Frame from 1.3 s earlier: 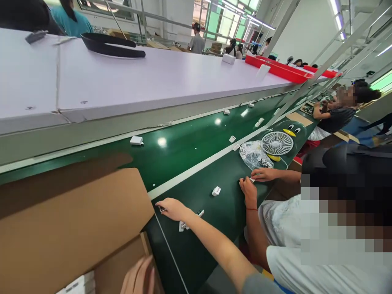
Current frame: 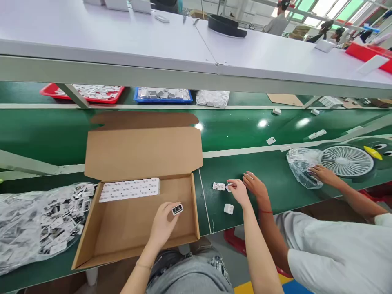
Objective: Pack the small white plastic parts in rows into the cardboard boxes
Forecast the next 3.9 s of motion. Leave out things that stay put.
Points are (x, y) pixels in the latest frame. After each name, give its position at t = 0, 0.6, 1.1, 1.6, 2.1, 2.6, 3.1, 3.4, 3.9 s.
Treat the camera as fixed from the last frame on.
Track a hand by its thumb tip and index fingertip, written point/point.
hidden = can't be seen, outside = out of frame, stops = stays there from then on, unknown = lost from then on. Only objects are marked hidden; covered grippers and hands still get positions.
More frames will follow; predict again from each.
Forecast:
white charger housing: (177, 210) (164, 209) (161, 210) (165, 210) (161, 177) stops
small white plastic cap: (229, 187) (165, 203) (164, 207) hidden hidden hidden hidden hidden hidden
white charger housing: (228, 209) (228, 209) (228, 209) (228, 209) (228, 209) (168, 188) (162, 181) (162, 181) hidden
white charger housing: hidden (245, 177) (245, 177) (245, 177) (245, 177) (245, 177) (215, 181) (196, 183) (160, 187)
left hand: (178, 212)/(181, 205) (165, 214)/(167, 207) (161, 214)/(166, 205) (159, 213)/(159, 200) (157, 211)/(160, 210) (154, 212)/(157, 210) (170, 207)/(170, 206) (180, 206)/(181, 205) (156, 207)/(160, 207)
right hand: (227, 185)/(224, 182) (165, 206)/(164, 206) (163, 210)/(161, 212) (166, 213)/(161, 206) (200, 195)/(202, 187) (173, 193)/(170, 189) (235, 166)/(237, 163) (242, 175)/(240, 171) (164, 198)/(156, 196)

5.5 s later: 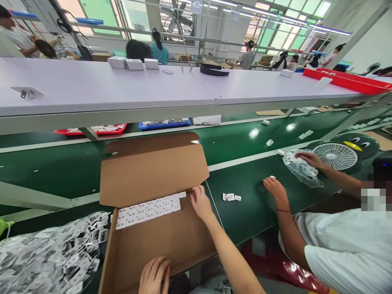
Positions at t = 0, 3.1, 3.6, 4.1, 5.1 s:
white charger housing: hidden hidden hidden (106, 260) (231, 208)
left hand: (168, 274)/(170, 262) (94, 265)/(95, 255) unknown

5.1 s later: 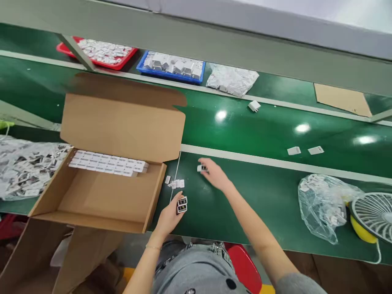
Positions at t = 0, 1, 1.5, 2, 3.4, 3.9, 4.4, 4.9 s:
white charger housing: (182, 201) (170, 210) (171, 209) (170, 207) (167, 207) (160, 215) stops
white charger housing: (202, 168) (199, 182) stops
small white plastic cap: hidden hidden (191, 199) (181, 203) (175, 200) hidden hidden hidden
left hand: (182, 209)/(184, 193) (181, 216)/(177, 198) (173, 205)/(178, 200) (174, 204)/(178, 198) (174, 200)/(177, 197) (175, 223)/(171, 212) (173, 224)/(171, 211) (166, 224)/(166, 215)
right hand: (203, 168)/(199, 158) (196, 206)/(188, 202) (192, 202)/(190, 198) (183, 202)/(183, 199) (177, 203)/(173, 202) (174, 184)/(171, 181) (175, 189)/(176, 186) (174, 193)/(176, 190)

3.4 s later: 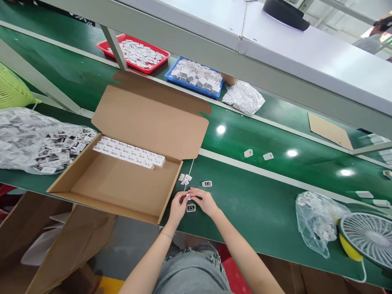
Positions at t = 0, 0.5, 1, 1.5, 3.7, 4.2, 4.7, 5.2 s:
white charger housing: (189, 197) (183, 203) stops
white charger housing: (190, 208) (190, 208) hidden hidden hidden hidden (191, 212) (181, 200)
left hand: (188, 195)/(190, 193) (187, 217)/(184, 207) (186, 218)/(183, 206) (179, 217)/(178, 209) unknown
right hand: (192, 197)/(188, 196) (188, 180)/(185, 177) (188, 186)/(187, 183) (186, 190)/(187, 188) (193, 140)/(193, 139) unknown

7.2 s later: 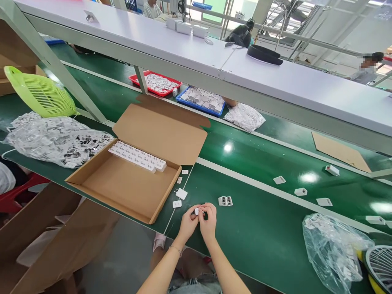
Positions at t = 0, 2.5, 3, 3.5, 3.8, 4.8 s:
white charger housing: (196, 212) hidden hidden (185, 203) stops
white charger housing: (222, 201) (222, 201) (222, 201) (222, 201) (209, 198) (206, 216)
small white plastic cap: hidden hidden (208, 197) (221, 208) (225, 212) (205, 214)
left hand: (201, 215)/(202, 206) (189, 186)/(191, 184) (206, 197)/(209, 195) (203, 207)/(202, 192) (203, 205)/(206, 194) (206, 217)/(208, 212)

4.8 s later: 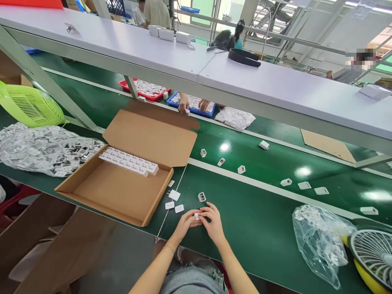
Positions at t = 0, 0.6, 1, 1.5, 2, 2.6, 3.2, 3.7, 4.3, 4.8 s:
white charger housing: (170, 205) (170, 205) (170, 205) (170, 205) (170, 205) (170, 205) (170, 205) hidden hidden (143, 181)
white charger housing: (197, 216) (198, 216) (198, 216) (187, 221) (178, 211) (178, 211) (178, 211) (178, 211) (178, 213) (159, 187)
white charger housing: (202, 197) (202, 197) (202, 197) (202, 197) (202, 197) (201, 198) (203, 197) (195, 199) (179, 207) (158, 180)
small white plastic cap: (171, 183) (171, 183) (171, 183) (168, 184) (216, 188) (204, 195) (204, 196) hidden hidden hidden
left hand: (198, 218)/(200, 213) (199, 217)/(201, 213) (199, 219)/(200, 213) (189, 228)/(192, 219) (191, 220)/(191, 206) (206, 200)/(203, 192) (201, 195)/(203, 190) (173, 213)/(181, 201) (168, 208)/(175, 202) (141, 185)/(147, 181)
right hand: (201, 217)/(199, 217) (201, 217)/(199, 216) (199, 218)/(196, 213) (173, 185)/(172, 184) (214, 188)/(214, 185) (206, 196)/(203, 192) (204, 198)/(203, 195) (194, 199)/(194, 196) (175, 220)/(174, 203) (156, 189)/(159, 176)

